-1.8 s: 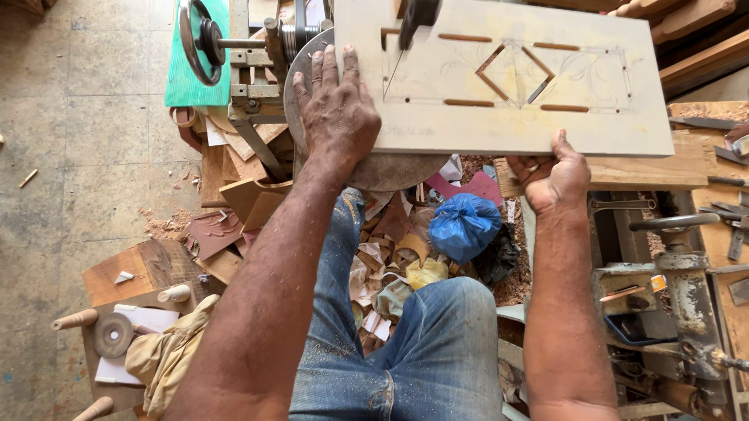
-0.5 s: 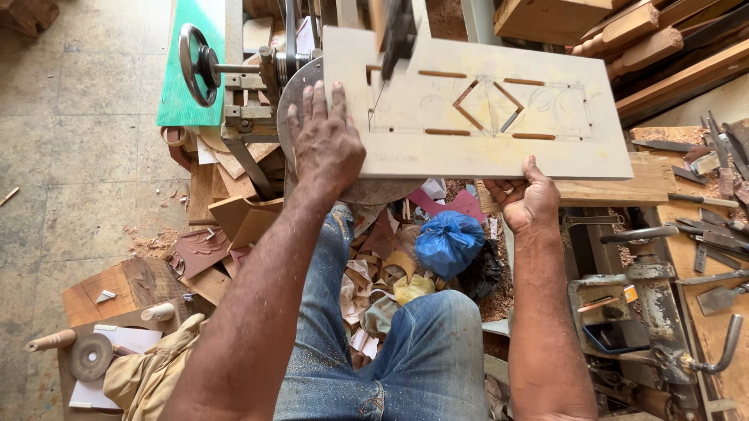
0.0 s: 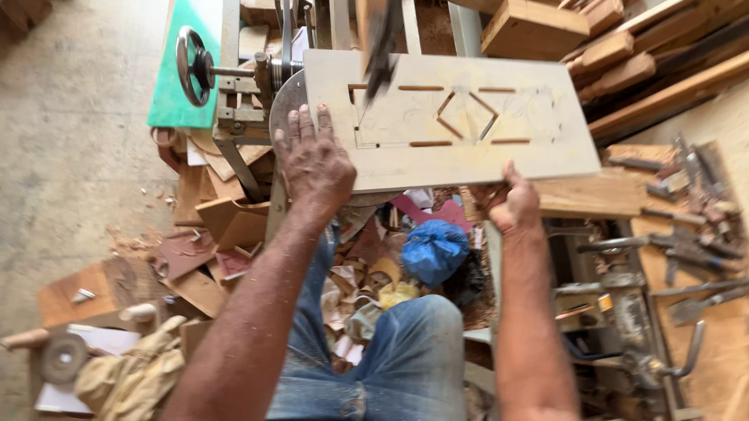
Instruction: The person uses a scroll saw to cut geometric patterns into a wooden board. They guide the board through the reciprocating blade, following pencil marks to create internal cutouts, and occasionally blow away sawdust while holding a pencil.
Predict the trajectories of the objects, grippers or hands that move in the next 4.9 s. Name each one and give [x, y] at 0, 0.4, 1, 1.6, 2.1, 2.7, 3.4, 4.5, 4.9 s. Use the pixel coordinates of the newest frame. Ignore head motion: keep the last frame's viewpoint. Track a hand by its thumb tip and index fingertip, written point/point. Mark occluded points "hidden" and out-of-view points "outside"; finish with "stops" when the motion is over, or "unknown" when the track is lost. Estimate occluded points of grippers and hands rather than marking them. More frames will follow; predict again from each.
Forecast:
pale wooden board with cutouts: [459, 119] [459, 203] [446, 236] [457, 191] [455, 213] [462, 173] [459, 138] [457, 126] [461, 128]
left hand: [332, 137]/[316, 104] [328, 132]/[326, 113] [331, 136]/[332, 115] [331, 138]/[335, 113] [331, 138]/[338, 116] [333, 138]/[333, 113] [331, 136]/[326, 110] stops
right hand: [512, 162]/[492, 159] [484, 262]/[465, 245] [442, 302]/[424, 289] [478, 256]/[464, 251] [466, 278]/[449, 271] [493, 233]/[479, 229] [503, 189]/[490, 190] [503, 178]/[488, 179] [505, 181]/[490, 181]

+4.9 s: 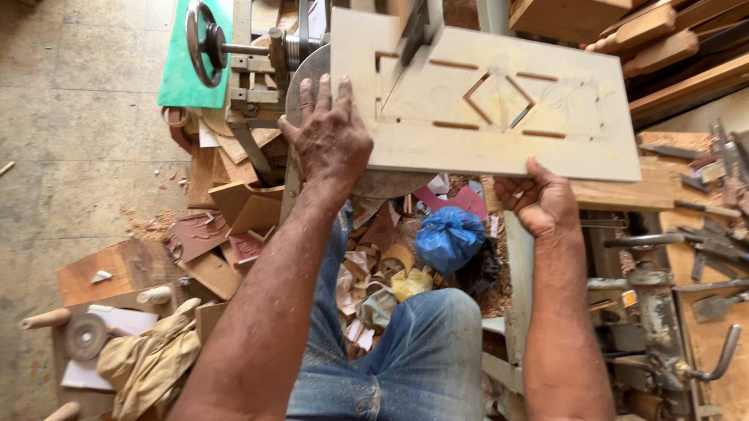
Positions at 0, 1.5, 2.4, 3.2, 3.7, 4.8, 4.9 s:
pale wooden board with cutouts: [489, 101] [475, 66] [501, 136] [482, 233] [430, 254] stops
left hand: [351, 108]/[343, 79] [356, 109]/[335, 73] [344, 87]/[331, 62] [359, 85]/[346, 50] [370, 69]/[357, 45] stops
right hand: [534, 158]/[517, 159] [533, 110]/[518, 111] [528, 203]/[506, 195] [588, 264]/[580, 248] [528, 338]/[510, 317] [520, 342]/[506, 322] [518, 343]/[504, 323]

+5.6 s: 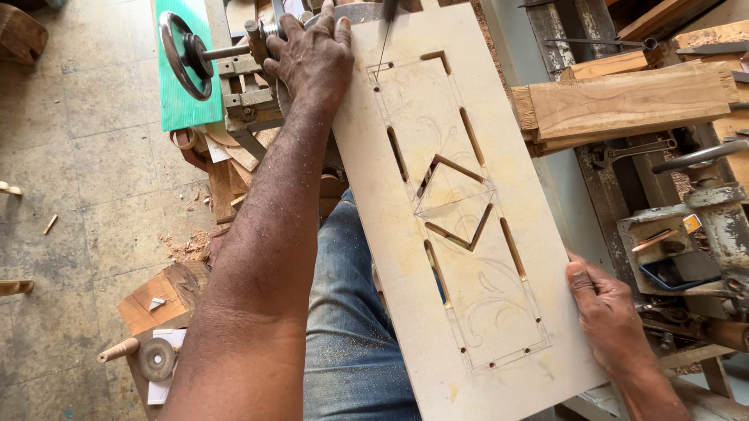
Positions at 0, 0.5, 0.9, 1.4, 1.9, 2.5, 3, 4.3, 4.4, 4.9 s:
pale wooden board with cutouts: [454, 206] [454, 203] [454, 205] [454, 203] [458, 199] [471, 188] [475, 178] [496, 52] [484, 35] outside
left hand: [344, 24]/[327, 5] [338, 21]/[325, 7] [338, 20]/[324, 5] [336, 20]/[324, 7] [333, 23]/[323, 12] [328, 25]/[317, 12] [322, 27]/[313, 19] [318, 64]/[306, 35] [318, 71]/[307, 37] [338, 113]/[336, 81]
right hand: [570, 266]/[553, 254] [572, 260]/[555, 248] [570, 265]/[552, 253] [573, 261]/[555, 250] [579, 254]/[559, 244] [593, 226]/[574, 216] [601, 206]/[580, 199] [594, 131]/[574, 73] [589, 115]/[594, 47] [448, 73]/[494, 64]

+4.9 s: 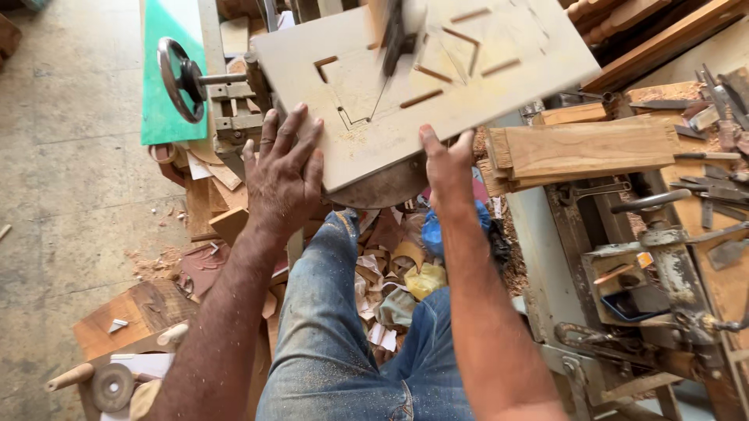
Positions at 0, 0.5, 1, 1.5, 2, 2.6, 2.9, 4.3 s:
pale wooden board with cutouts: [433, 64] [385, 59] [368, 60] [341, 70] [326, 81] [316, 89] [312, 92] [308, 93]
left hand: [317, 157]/[317, 126] [335, 173]/[327, 145] [275, 76]/[254, 77] [279, 93]/[274, 110] [271, 102]/[271, 121] [263, 117]/[267, 130] stops
right hand: [422, 127]/[463, 120] [412, 110]/[438, 98] [391, 143]/[427, 124] [398, 135]/[422, 111] [402, 122]/[418, 98] [398, 116]/[408, 94] [397, 113]/[405, 92] [395, 108]/[405, 87]

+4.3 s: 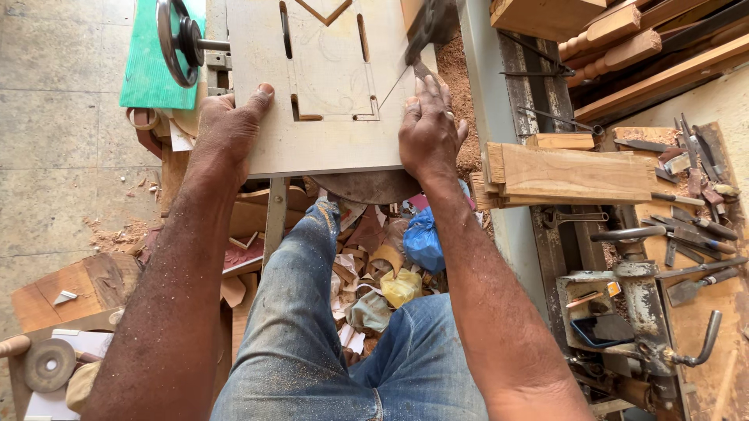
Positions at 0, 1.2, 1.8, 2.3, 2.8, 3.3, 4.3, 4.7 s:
pale wooden board with cutouts: [323, 68] [321, 69] [322, 66] [321, 64] outside outside outside outside
wooden scroll saw arm with metal blade clamp: [426, 28] [426, 28] [426, 28] [426, 28] [426, 28] [426, 28] [426, 28] outside
left hand: [267, 88]/[270, 102] [264, 86]/[265, 97] [264, 83]/[264, 94] [265, 87]/[265, 100] [281, 109]/[264, 95] [271, 113]/[259, 100] [260, 116]/[252, 99] [265, 117]/[255, 101]
right hand: [412, 101]/[425, 81] [412, 95]/[425, 76] [411, 95]/[421, 75] [411, 97]/[421, 76] [449, 104]/[447, 95] [437, 151]/[418, 151] [376, 104]/[359, 106] outside

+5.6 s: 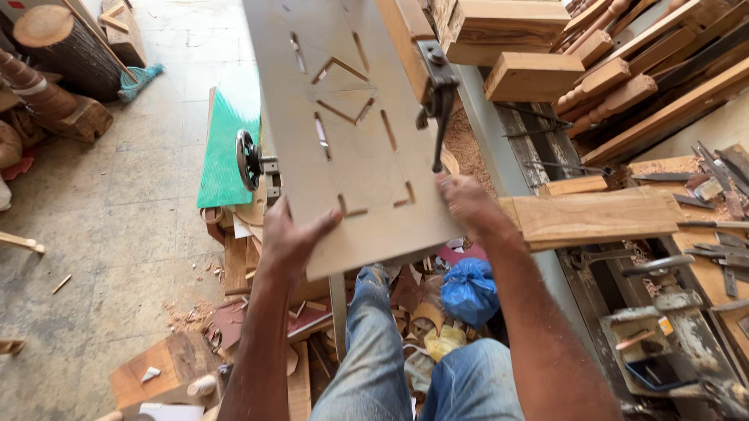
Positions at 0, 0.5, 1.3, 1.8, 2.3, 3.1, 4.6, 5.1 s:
pale wooden board with cutouts: [345, 99] [315, 257] [249, 318] [301, 284] [420, 278] [484, 301] [455, 307] [445, 312]
left hand: [338, 218]/[319, 200] [241, 281]/[259, 269] [185, 370]/[200, 349] [242, 318]/[250, 307] [350, 307]/[370, 306] [409, 192]/[412, 185] [367, 187]/[358, 172] [422, 200]/[415, 175]
right hand: [447, 174]/[431, 190] [452, 297]/[435, 311] [405, 191]/[402, 190] [469, 311]/[484, 273] [507, 250]/[486, 261] [541, 312]/[518, 323] [528, 289]/[512, 312] [420, 150]/[434, 132]

